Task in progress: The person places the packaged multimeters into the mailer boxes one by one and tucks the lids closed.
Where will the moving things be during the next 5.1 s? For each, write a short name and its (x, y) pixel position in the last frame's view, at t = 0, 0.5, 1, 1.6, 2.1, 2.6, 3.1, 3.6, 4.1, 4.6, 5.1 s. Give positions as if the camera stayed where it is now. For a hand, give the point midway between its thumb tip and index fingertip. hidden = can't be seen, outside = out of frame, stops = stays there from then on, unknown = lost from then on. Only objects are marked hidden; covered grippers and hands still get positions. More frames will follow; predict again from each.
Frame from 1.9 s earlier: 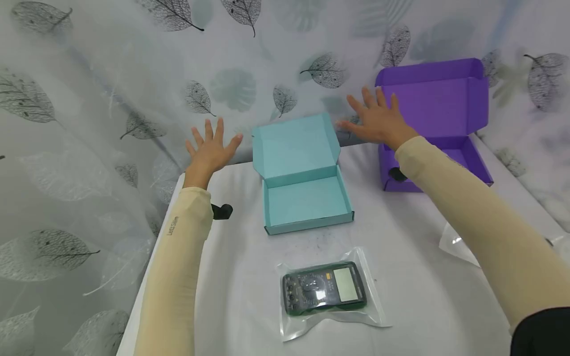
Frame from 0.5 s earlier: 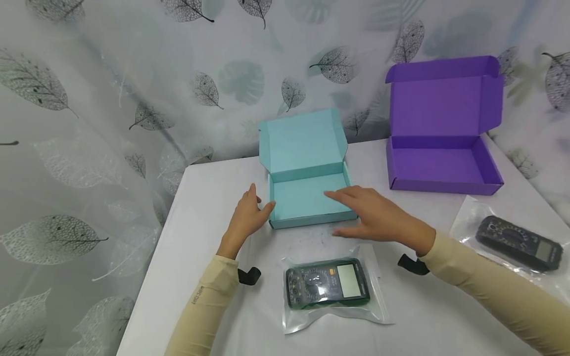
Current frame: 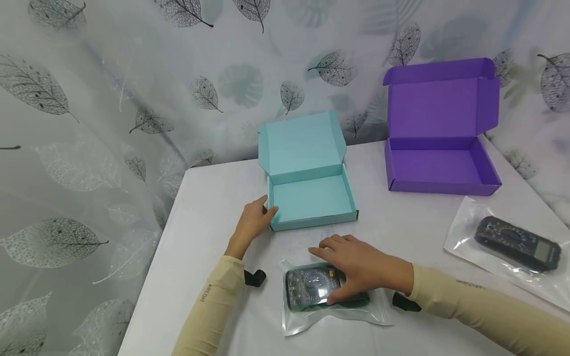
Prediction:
green multimeter in clear bag: (328, 286) (327, 286) (327, 286) (326, 285) (325, 286) (322, 283) (321, 249) (317, 225) (312, 209) (307, 198) (306, 191)
left hand: (275, 202) (276, 207) (272, 204) (274, 205) (274, 206) (274, 206) (275, 214) stops
right hand: (320, 275) (321, 287) (321, 286) (320, 287) (319, 287) (319, 281) (321, 249) (317, 225) (309, 209) (304, 197) (303, 190)

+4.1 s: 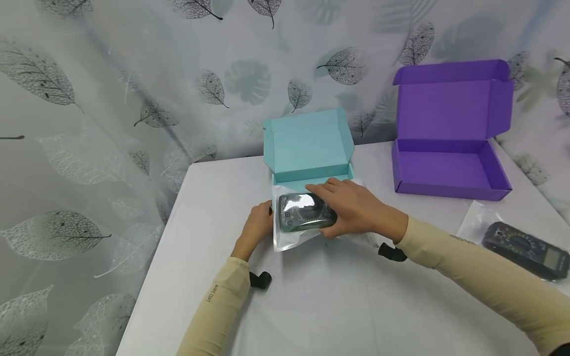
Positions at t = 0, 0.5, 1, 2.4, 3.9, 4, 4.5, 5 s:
green multimeter in clear bag: (320, 210) (315, 198) (313, 190) (312, 184) (311, 187) stops
right hand: (317, 209) (312, 196) (310, 189) (309, 181) (310, 185) stops

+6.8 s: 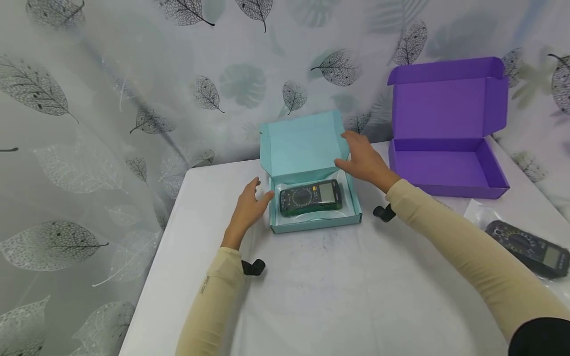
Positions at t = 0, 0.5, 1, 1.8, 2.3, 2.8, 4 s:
right hand: (340, 147) (351, 144) (353, 142) (352, 142) (352, 141) (353, 141) (353, 153)

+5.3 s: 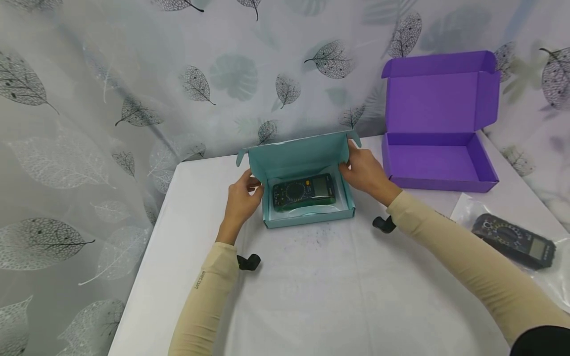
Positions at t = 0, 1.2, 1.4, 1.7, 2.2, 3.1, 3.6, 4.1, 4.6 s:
left hand: (262, 176) (259, 168) (259, 168) (261, 173) (261, 175) (257, 183) (257, 187) (262, 188) (264, 191)
right hand: (345, 154) (343, 166) (343, 167) (343, 168) (360, 162) (355, 167) (354, 171) (355, 178) (355, 184)

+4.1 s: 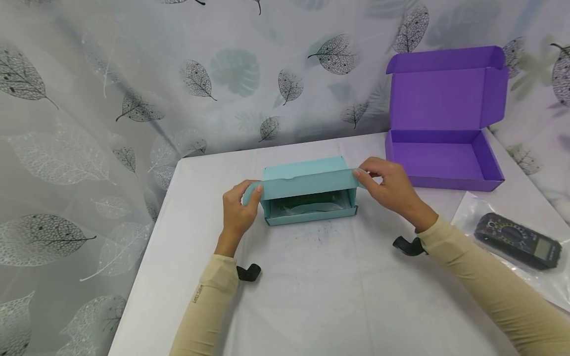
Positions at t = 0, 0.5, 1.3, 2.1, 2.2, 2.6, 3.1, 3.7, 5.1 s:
left hand: (264, 186) (266, 189) (268, 195) (268, 201) (268, 202) (270, 205) (269, 209) (269, 212) (266, 214)
right hand: (359, 177) (359, 182) (357, 191) (358, 193) (358, 194) (358, 197) (360, 201) (363, 202) (359, 210)

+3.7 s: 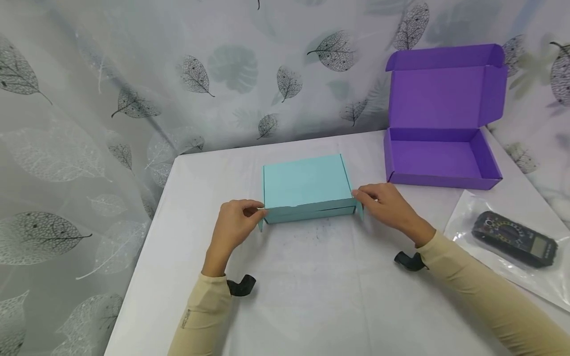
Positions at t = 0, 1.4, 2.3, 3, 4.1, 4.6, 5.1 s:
right hand: (362, 201) (358, 209) stops

